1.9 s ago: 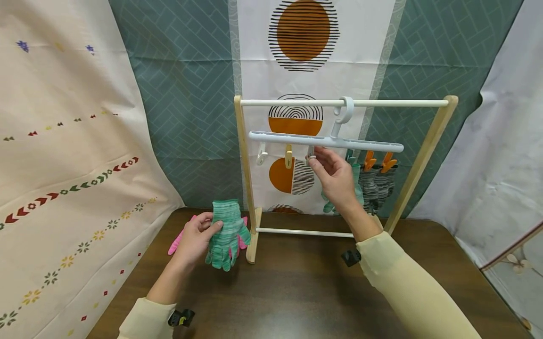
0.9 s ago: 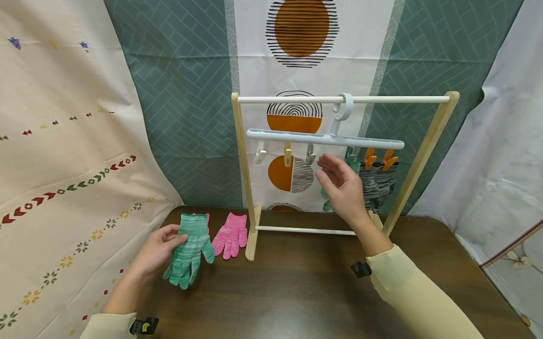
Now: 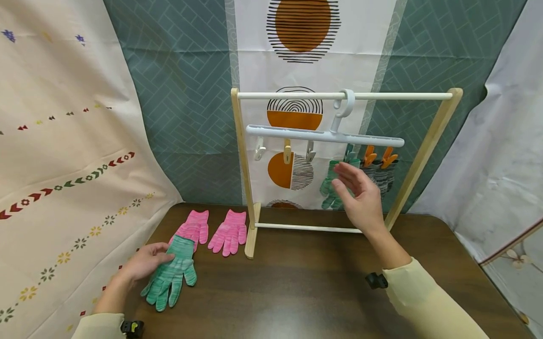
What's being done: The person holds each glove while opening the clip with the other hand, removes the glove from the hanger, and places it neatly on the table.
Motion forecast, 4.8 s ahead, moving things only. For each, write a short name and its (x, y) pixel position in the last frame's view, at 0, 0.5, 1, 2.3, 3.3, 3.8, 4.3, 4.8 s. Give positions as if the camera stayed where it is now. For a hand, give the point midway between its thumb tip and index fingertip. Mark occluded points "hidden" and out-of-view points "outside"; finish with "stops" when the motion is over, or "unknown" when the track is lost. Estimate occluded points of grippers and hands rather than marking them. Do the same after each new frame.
green knit glove: (174, 271) (171, 275) (172, 277) (168, 281) stops
left hand: (171, 254) (166, 257) (163, 261) (167, 233) (204, 225) (227, 221) (262, 210) (294, 196)
right hand: (335, 173) (347, 174) (359, 170) (350, 158) (343, 157) stops

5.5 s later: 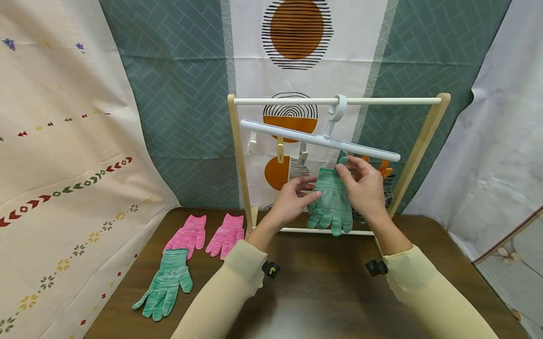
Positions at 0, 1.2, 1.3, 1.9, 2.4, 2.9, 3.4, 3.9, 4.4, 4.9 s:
green knit glove: (331, 201) (328, 204) (327, 204) (325, 206) (316, 213) (306, 219) (296, 224) (284, 230) (263, 239) (240, 252)
left hand: (317, 186) (319, 190) (318, 189) (315, 191) (307, 197) (298, 203) (288, 211) (276, 216) (254, 225) (232, 238)

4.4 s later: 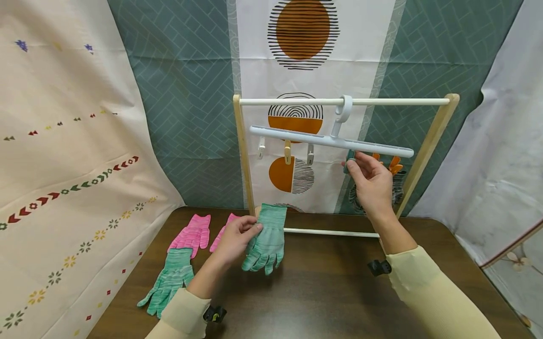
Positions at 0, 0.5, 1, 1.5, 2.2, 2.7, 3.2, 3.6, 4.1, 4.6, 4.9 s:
green knit glove: (267, 239) (246, 250) (240, 263) (233, 274) (236, 276) (233, 276) (229, 278) stops
left hand: (259, 225) (236, 238) (224, 252) (216, 260) (214, 264) (212, 265) (211, 257) (213, 251) (220, 244) (235, 237) (247, 231)
right hand: (350, 157) (350, 157) (351, 158) (352, 159) (355, 164) (360, 168) (373, 169) (381, 168) (383, 164) (378, 160) (375, 159)

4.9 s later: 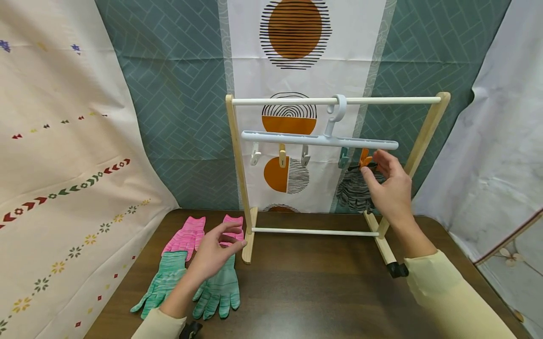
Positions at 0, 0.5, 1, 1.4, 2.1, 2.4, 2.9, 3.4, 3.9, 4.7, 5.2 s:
gray striped knit glove: (352, 190) (352, 190) (352, 190) (352, 190) (352, 190) (352, 190) (349, 211) (351, 209) (352, 207) (347, 210) (336, 216)
left hand: (241, 233) (262, 226) (280, 223) (296, 215) (316, 198) (332, 191) (347, 193) (347, 196) (342, 192) (336, 196) (326, 203)
right hand: (369, 158) (362, 160) (358, 162) (359, 163) (360, 167) (358, 167) (358, 168) (363, 162) stops

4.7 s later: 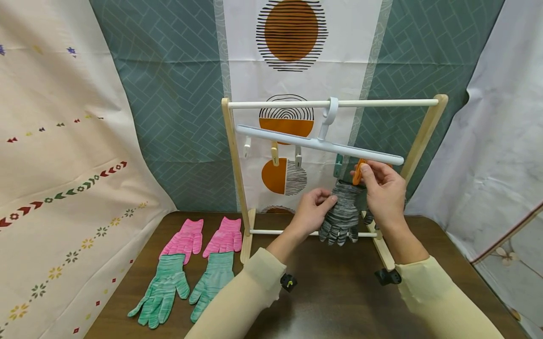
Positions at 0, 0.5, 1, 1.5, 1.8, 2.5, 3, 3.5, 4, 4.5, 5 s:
gray striped knit glove: (342, 214) (332, 220) (319, 225) (305, 231) (295, 236) (277, 251) (272, 263) (269, 273) (266, 279) (266, 283) (266, 285)
pale blue clip hanger: (321, 145) (321, 144) (322, 144) (322, 143) (322, 143) (323, 142) (324, 143) (325, 143) (326, 142) (329, 143) (332, 144)
left hand: (334, 197) (323, 204) (309, 208) (295, 214) (286, 220) (268, 233) (262, 243) (259, 252) (255, 258) (254, 263) (253, 267)

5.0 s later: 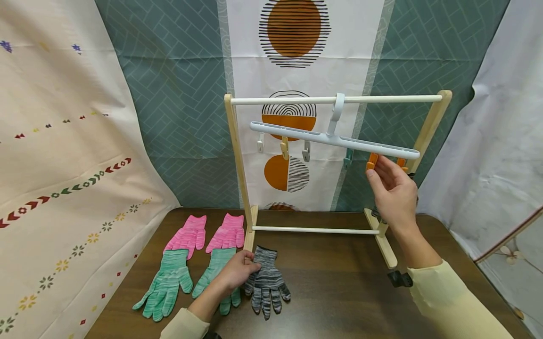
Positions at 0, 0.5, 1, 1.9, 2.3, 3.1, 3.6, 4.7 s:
left hand: (255, 263) (253, 264) (252, 262) (247, 258) (249, 253) (268, 237) (283, 229) (320, 216)
right hand: (371, 163) (374, 165) (390, 167) (417, 164) (413, 164) (399, 164) (394, 164) (388, 173)

